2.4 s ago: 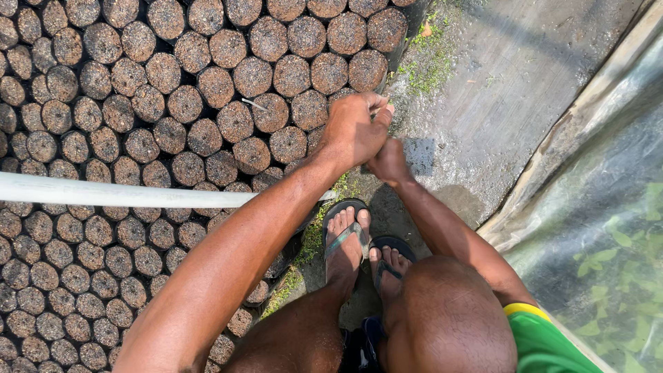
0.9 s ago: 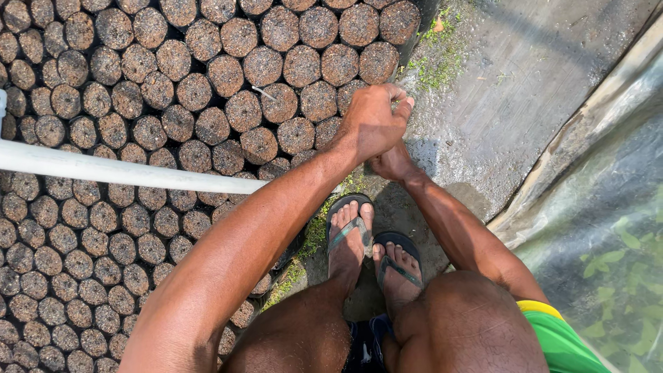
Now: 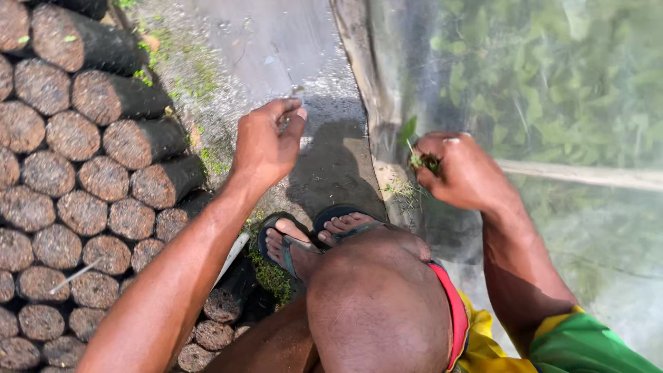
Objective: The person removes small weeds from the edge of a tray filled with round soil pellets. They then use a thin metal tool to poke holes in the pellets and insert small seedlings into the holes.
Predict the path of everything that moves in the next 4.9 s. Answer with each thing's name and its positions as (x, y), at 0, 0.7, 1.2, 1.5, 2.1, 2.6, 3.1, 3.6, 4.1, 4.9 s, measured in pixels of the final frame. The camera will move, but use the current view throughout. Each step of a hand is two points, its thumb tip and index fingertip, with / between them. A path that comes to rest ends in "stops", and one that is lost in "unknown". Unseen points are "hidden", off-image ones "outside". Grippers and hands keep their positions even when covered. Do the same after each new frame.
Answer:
broad-leaved weed clump: (416, 153) (415, 262) hidden hidden hidden hidden hidden hidden hidden hidden
left hand: (302, 114)/(298, 105) (353, 120)/(347, 119) (226, 114)/(222, 112) (164, 152)/(164, 145) (134, 175)/(137, 167) (173, 132)/(174, 126) (192, 120)/(195, 113) stops
right hand: (426, 174)/(426, 164) (433, 250)/(440, 244) (317, 262)/(312, 243) (274, 172)/(284, 168) (258, 92)/(256, 90) (252, 109)/(256, 111) (233, 80)/(238, 80) (235, 78)/(236, 74) (240, 65)/(240, 60) (238, 75)/(241, 72)

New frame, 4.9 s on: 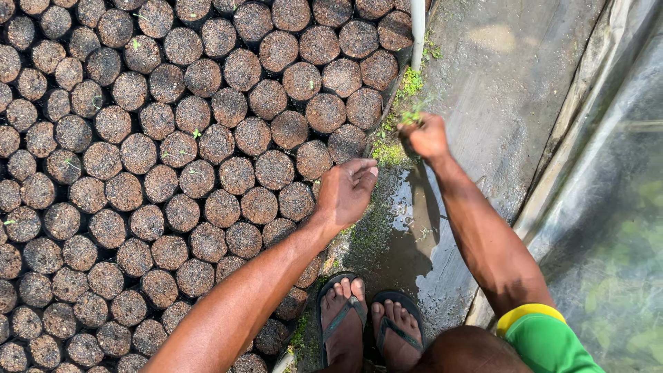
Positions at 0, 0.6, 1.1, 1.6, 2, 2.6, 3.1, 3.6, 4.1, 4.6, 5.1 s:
leafy green weed bunch: (410, 116) (411, 114) (425, 91) (424, 97) (402, 94) (497, 177) outside hidden hidden hidden hidden
left hand: (375, 172)/(375, 163) (378, 175)/(377, 165) (381, 173)/(381, 161) (377, 175)/(376, 162) (379, 173)/(379, 159) (401, 166)/(401, 152) (485, 217)/(486, 203) (457, 177)/(462, 159) (223, 124)/(237, 115) (184, 154)/(188, 143) (192, 171)/(193, 158)
right hand: (400, 123)/(404, 121) (401, 121)/(401, 121) (409, 93)/(410, 98) (417, 99)/(421, 102) (412, 100)/(410, 97) (461, 166)/(468, 171) outside outside (382, 256)/(408, 256) (315, 192)/(309, 172) (276, 199)/(275, 191)

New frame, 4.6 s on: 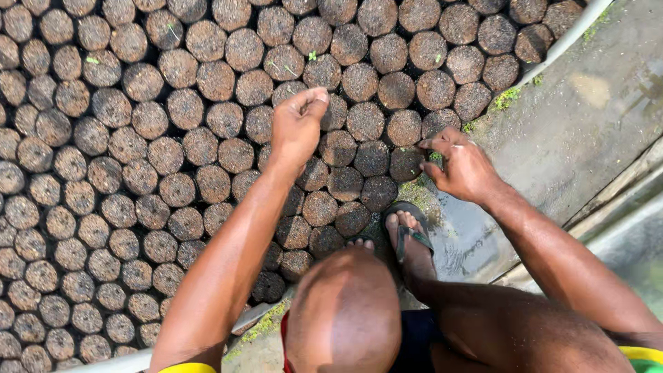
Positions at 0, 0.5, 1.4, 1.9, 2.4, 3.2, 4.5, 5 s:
tiny pale sprout: (438, 58) (438, 58) (438, 58) (438, 58) (410, 64) (390, 75) hidden hidden
left hand: (325, 95)/(325, 88) (325, 114)/(324, 103) (318, 126)/(318, 117) (300, 130)/(299, 121) (306, 135)/(305, 125) (304, 118)/(326, 112) (284, 132)/(311, 124) (289, 129)/(310, 124)
right hand: (426, 166)/(424, 145) (386, 163)/(386, 155) (387, 139)/(390, 130) (380, 127)/(387, 130) (421, 61)/(426, 61) (400, 68)/(403, 69) (300, 142)/(275, 135) (320, 126)/(297, 123)

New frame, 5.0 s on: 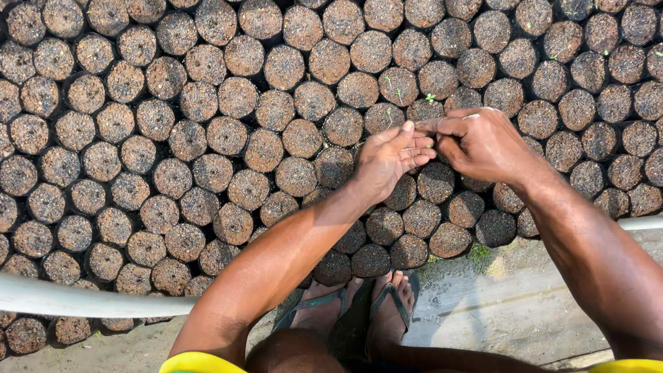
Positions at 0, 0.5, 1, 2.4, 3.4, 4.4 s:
small bunch of green seedlings: (430, 97) (430, 97) hidden (377, 117) (353, 111) (353, 111)
left hand: (408, 125)/(423, 132) (381, 129)/(389, 122) (360, 118)/(371, 114) (366, 111)/(383, 115) (351, 110)/(366, 109) (353, 111)/(368, 111)
right hand: (445, 141)/(426, 126) (422, 113)/(423, 94) (434, 94)/(436, 95) (389, 123)/(386, 122) (392, 81)/(384, 78) (413, 84)/(403, 85)

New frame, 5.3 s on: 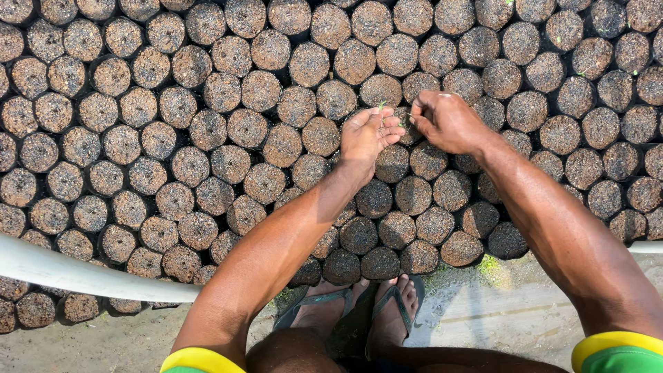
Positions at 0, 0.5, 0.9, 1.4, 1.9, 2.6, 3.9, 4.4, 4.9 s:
small bunch of green seedlings: (380, 110) (378, 112) (377, 111) (384, 111) (395, 125) (338, 104) (222, 75) (225, 77) (310, 71)
left hand: (377, 111)/(391, 111) (376, 112)/(387, 112) (376, 111)/(386, 110) (387, 114)/(395, 111) (387, 112)/(402, 114) (329, 91)/(347, 92) (203, 64)/(222, 56) (206, 65)/(224, 57) (299, 57)/(313, 57)
right hand: (417, 121)/(419, 118) (419, 114)/(423, 114) (422, 151)/(418, 145) (427, 138)/(425, 135) (410, 129)/(410, 121) (369, 36)/(365, 28) outside outside outside

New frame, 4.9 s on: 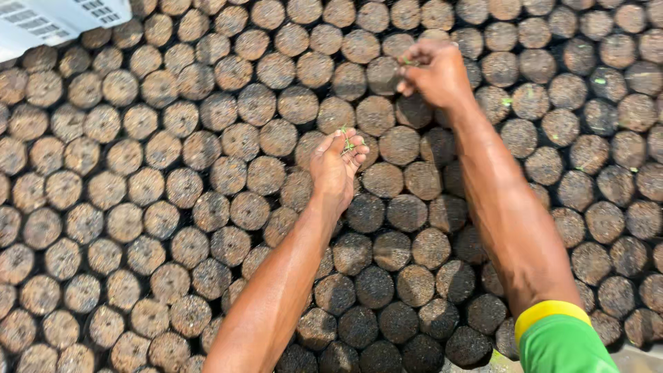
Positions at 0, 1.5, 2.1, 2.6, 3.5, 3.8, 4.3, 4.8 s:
small bunch of green seedlings: (347, 143) (434, 145) (443, 147) (443, 148) (461, 158) (479, 166) (489, 185) (492, 215)
small green sprout: (406, 64) (475, 103) (499, 90) (523, 80) (537, 128) hidden hidden hidden
left hand: (340, 132)/(350, 132) (431, 132)/(442, 135) (440, 134)/(452, 136) (441, 134)/(452, 139) (459, 146)/(468, 147) (472, 151)/(484, 156) (480, 163)/(497, 172) (493, 179)/(513, 194)
right hand: (398, 68)/(401, 68) (486, 102)/(493, 103) (518, 97)/(514, 95) (532, 83)/(533, 86) (546, 137)/(550, 134) (508, 178)/(503, 175) (488, 209)/(496, 183) (488, 240)/(496, 213)

